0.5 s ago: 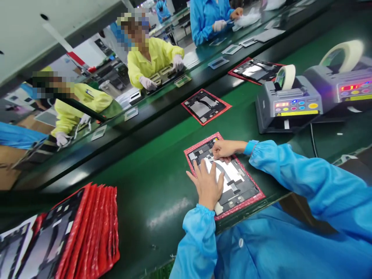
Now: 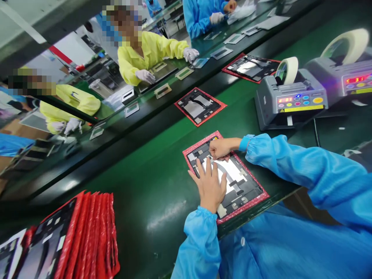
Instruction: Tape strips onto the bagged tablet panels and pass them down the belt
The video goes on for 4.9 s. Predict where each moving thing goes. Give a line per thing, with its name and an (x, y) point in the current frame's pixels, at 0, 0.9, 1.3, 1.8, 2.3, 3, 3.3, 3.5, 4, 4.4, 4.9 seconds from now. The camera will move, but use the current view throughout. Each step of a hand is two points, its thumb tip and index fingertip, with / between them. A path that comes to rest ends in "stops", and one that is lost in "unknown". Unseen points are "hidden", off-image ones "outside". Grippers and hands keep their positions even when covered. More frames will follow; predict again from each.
small white tape strip: (289, 120) (288, 120) (281, 127) (255, 148) (240, 163) (239, 161) (238, 160) (238, 160) (236, 160) (238, 159) hidden
left hand: (226, 175)/(218, 163) (222, 173)/(221, 159) (223, 173)/(221, 159) (233, 173)/(233, 166) (238, 173)/(240, 165) (240, 172)/(241, 162) (241, 172)/(241, 162) (241, 172)/(241, 162) (240, 171)/(240, 163) (240, 159)/(238, 170) (203, 139)/(200, 146)
right hand: (215, 161)/(218, 161) (295, 114)/(304, 123) (286, 125)/(293, 131) (258, 147)/(262, 153) (241, 159)/(245, 163) (242, 159)/(244, 164) (238, 155)/(243, 161) (238, 156)/(240, 159) (239, 154)/(239, 158) (242, 152)/(241, 156) (239, 152)/(239, 159)

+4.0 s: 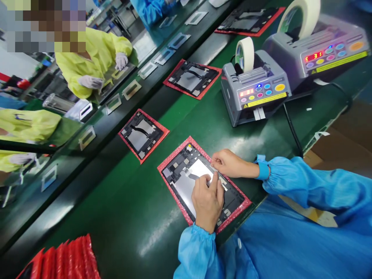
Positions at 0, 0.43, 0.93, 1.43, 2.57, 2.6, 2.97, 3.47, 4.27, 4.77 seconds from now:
tablet panel on red bubble bag: (143, 135) (143, 135) (143, 135) (129, 137) (199, 192) (202, 189) stops
small white tape strip: (262, 113) (262, 113) (262, 113) (262, 113) (260, 115) (259, 116) (202, 168) (183, 171) hidden hidden
small white tape strip: (257, 115) (257, 115) (257, 115) (257, 115) (257, 115) (257, 115) (257, 115) (257, 115) (257, 115) (249, 132)
left hand: (217, 183)/(217, 172) (216, 169)/(215, 181) (171, 153)/(172, 161) (116, 141)/(122, 143) (192, 215)/(189, 208) (196, 216)/(194, 207) (203, 194)/(195, 180) (196, 190)/(189, 177) (194, 187)/(193, 171) (194, 187)/(193, 171)
right hand: (214, 163)/(215, 168) (216, 160)/(216, 165) (212, 162)/(214, 169) (212, 161)/(210, 168) (266, 115)/(267, 118) (267, 116)/(268, 119) (203, 171)/(209, 171) (186, 175)/(192, 176) (267, 117)/(269, 120) (249, 131)/(256, 136)

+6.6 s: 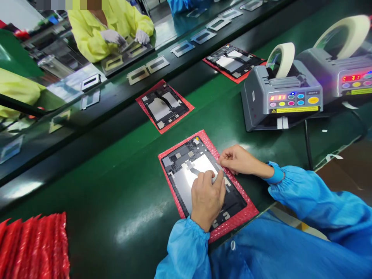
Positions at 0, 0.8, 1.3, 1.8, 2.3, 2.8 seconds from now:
tablet panel on red bubble bag: (164, 105) (164, 105) (163, 111) (161, 114) (202, 185) (204, 184)
small white tape strip: (285, 122) (285, 122) (285, 122) (285, 122) (288, 122) (273, 137)
left hand: (221, 183)/(223, 172) (217, 164)/(215, 176) unknown
right hand: (220, 162)/(223, 167) (222, 159)/(224, 164) (219, 155)/(220, 163) (219, 155)/(219, 162) (294, 127)/(283, 133) (278, 142)/(279, 145)

